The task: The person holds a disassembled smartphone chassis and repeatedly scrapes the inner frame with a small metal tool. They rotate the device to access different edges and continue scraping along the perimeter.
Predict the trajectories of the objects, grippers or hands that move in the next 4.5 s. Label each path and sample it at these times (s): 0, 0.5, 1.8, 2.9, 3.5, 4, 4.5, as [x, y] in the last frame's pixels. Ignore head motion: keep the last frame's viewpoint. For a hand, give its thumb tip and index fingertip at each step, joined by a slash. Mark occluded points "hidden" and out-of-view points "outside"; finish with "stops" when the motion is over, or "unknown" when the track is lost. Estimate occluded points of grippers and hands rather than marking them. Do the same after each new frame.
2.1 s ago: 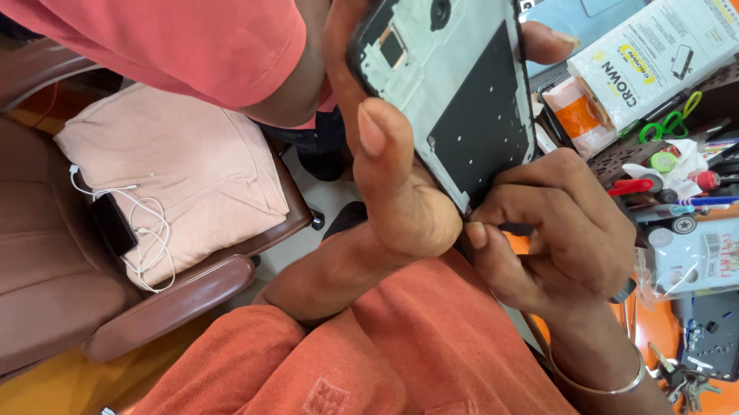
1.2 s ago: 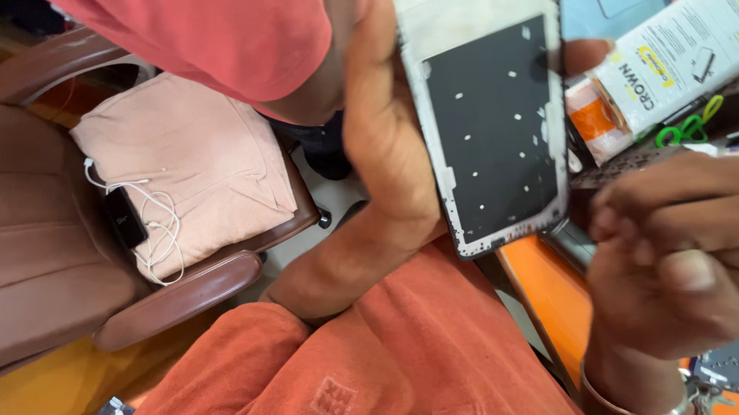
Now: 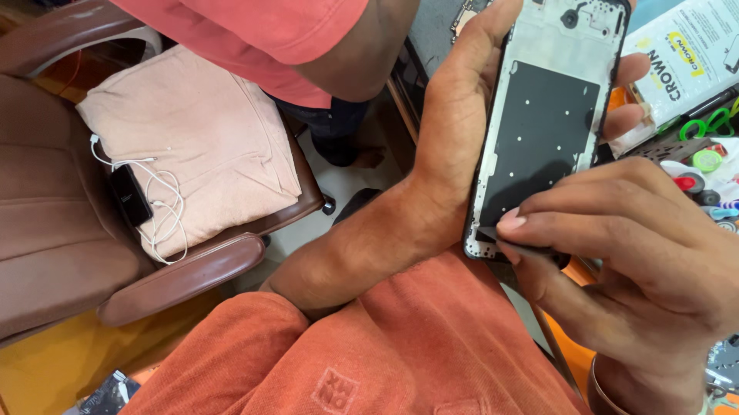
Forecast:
disassembled smartphone chassis: [545, 121] [541, 121] [534, 127] [523, 126] stops
small thin metal scraping tool: [520, 242] [519, 228] [520, 242] [508, 184] [512, 181] [509, 190] [508, 213]
left hand: [496, 22]/[588, 43] [489, 24]/[580, 40] [490, 29]/[575, 38] [482, 30]/[560, 45] [488, 42]/[547, 33] [485, 36]/[541, 27] [490, 32]/[559, 13]
right hand: [512, 246]/[522, 211] [501, 221]/[518, 196] [485, 230]/[502, 217] [493, 183]/[509, 170] [497, 183]/[511, 170] [489, 188]/[504, 175] [485, 205]/[498, 190]

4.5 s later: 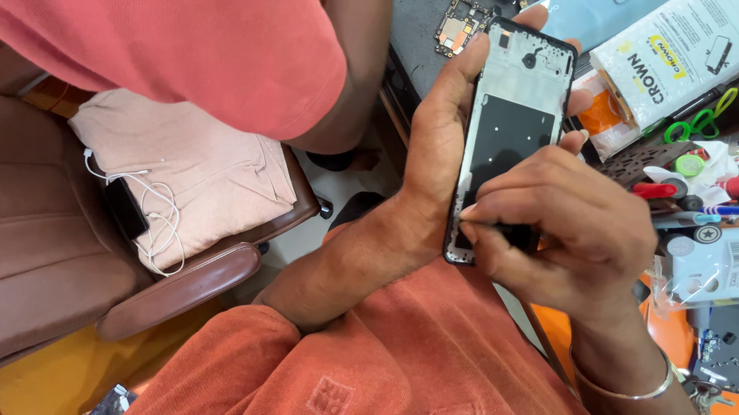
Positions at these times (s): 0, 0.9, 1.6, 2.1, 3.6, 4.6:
disassembled smartphone chassis: [510, 141] [516, 136] [487, 104] [491, 107] [477, 76] [489, 151]
small thin metal scraping tool: [491, 226] [539, 196] [472, 275] [467, 239] [474, 253] hidden
left hand: [470, 49]/[536, 30] [478, 47]/[535, 32] [424, 2]/[511, 2] [421, 13]/[519, 7] outside [441, 74]/[487, 38]
right hand: [469, 218]/[481, 204] [504, 199]/[522, 187] [444, 258]/[470, 252] [442, 232]/[465, 226] [458, 250]/[464, 244] [456, 226]/[457, 207]

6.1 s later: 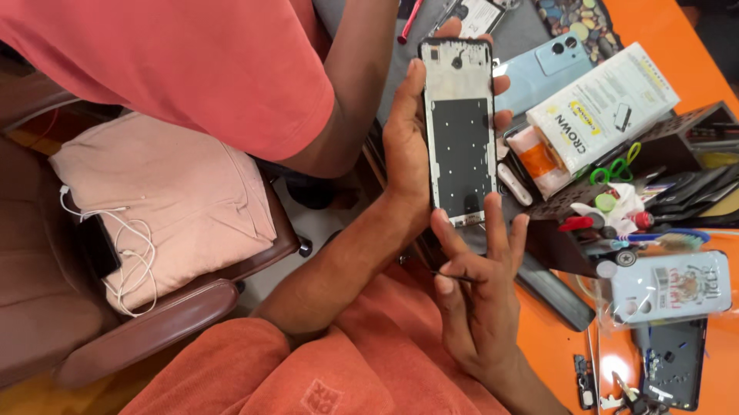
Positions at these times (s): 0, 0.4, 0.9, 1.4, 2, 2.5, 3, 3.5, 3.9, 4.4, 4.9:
disassembled smartphone chassis: [460, 133] [474, 148] [483, 134] [483, 143] [503, 173] [512, 171] [504, 171] [500, 167] stops
small thin metal scraping tool: [455, 276] [470, 274] [469, 286] [486, 294] [482, 265] [486, 274] [476, 265] [480, 259] [478, 262] stops
left hand: [413, 69]/[454, 43] [431, 79]/[474, 63] [433, 63]/[503, 71] [437, 74]/[502, 76] [464, 91]/[536, 124] [481, 98]/[549, 126] [471, 96]/[535, 125] [465, 102]/[518, 121] [461, 101]/[516, 117] stops
right hand: [443, 270]/[453, 272] [461, 266]/[468, 264] [455, 273]/[471, 273] [471, 286]/[484, 279] [464, 266]/[483, 247] [460, 269]/[479, 255] [452, 258]/[469, 247] [457, 254]/[473, 245] [452, 258]/[470, 245] [449, 261]/[468, 245] [447, 253]/[466, 243]

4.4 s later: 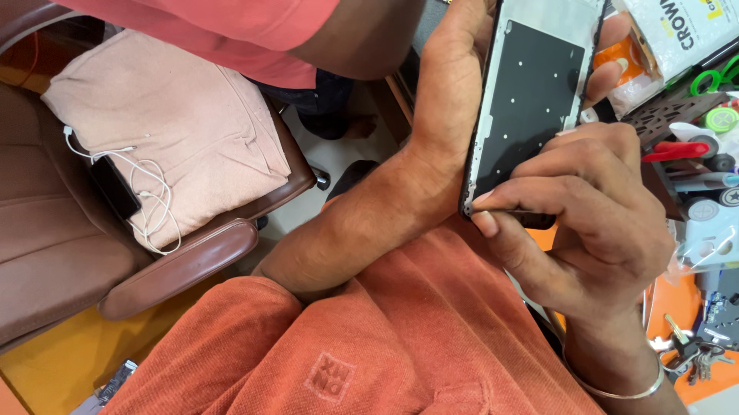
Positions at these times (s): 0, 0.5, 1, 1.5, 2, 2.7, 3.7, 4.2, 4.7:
small thin metal scraping tool: [503, 211] [501, 206] [507, 202] [501, 202] [509, 205] [501, 193] [507, 188] [507, 164] [513, 171]
left hand: outside/[559, 16] outside/[558, 11] [486, 4]/[571, 6] outside/[559, 16] [487, 5]/[564, 13] [487, 1]/[567, 3] outside outside outside
right hand: [470, 212]/[494, 191] [468, 201]/[491, 188] [475, 198]/[497, 185] [470, 196]/[495, 186] [479, 204]/[500, 190] [473, 188]/[494, 182] [485, 185]/[501, 175] [487, 168]/[500, 158] [484, 171]/[500, 161]

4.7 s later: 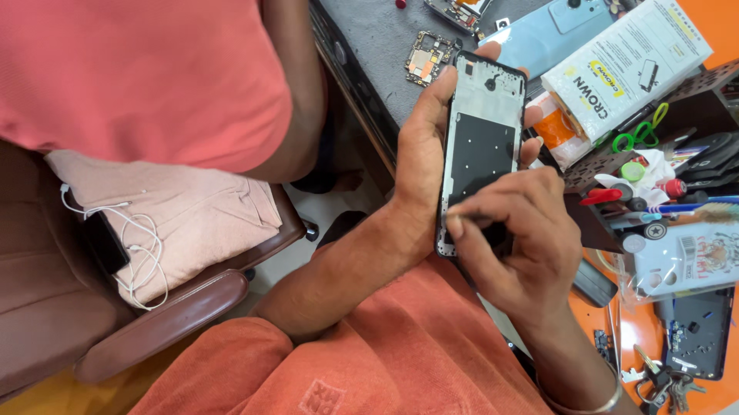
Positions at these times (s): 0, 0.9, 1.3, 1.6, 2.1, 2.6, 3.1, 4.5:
small thin metal scraping tool: [473, 217] [473, 220] [469, 215] [468, 214] [462, 239] [466, 224] [464, 245] [469, 225]
left hand: [442, 73]/[492, 54] [448, 78]/[497, 61] [448, 78]/[494, 63] [446, 76]/[495, 61] [449, 76]/[495, 57] [454, 83]/[498, 67] [451, 75]/[526, 87] [456, 86]/[518, 85]
right hand: [451, 217]/[463, 208] [452, 212]/[462, 206] [456, 209]/[467, 206] [453, 212]/[464, 206] [449, 224]/[458, 219] [452, 224]/[460, 217] [444, 237]/[460, 228] [452, 226]/[464, 218]

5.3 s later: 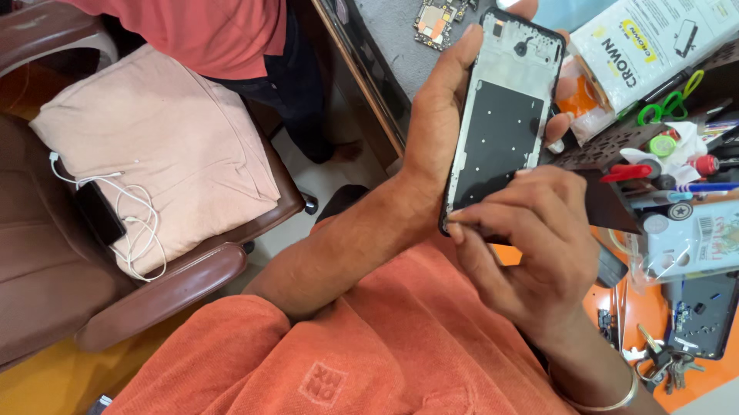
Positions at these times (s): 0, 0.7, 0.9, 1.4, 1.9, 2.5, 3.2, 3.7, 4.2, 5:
small thin metal scraping tool: [472, 225] [481, 194] [475, 214] [469, 221] [476, 193] [518, 201] [504, 238] [488, 219] stops
left hand: [472, 35]/[549, 27] [474, 25]/[551, 40] [471, 30]/[550, 41] [469, 33]/[550, 41] [472, 37]/[547, 52] [473, 29]/[555, 48] [463, 62]/[541, 74] [454, 58]/[530, 72] [457, 53]/[529, 64] [456, 50]/[526, 60]
right hand: [457, 210]/[468, 203] [459, 195]/[472, 190] [459, 199]/[469, 194] [455, 207]/[469, 201] [453, 194]/[469, 189] [492, 194]/[509, 190] [473, 234]/[490, 215] [467, 214]/[487, 207] [471, 207]/[489, 203] [462, 211]/[484, 203]

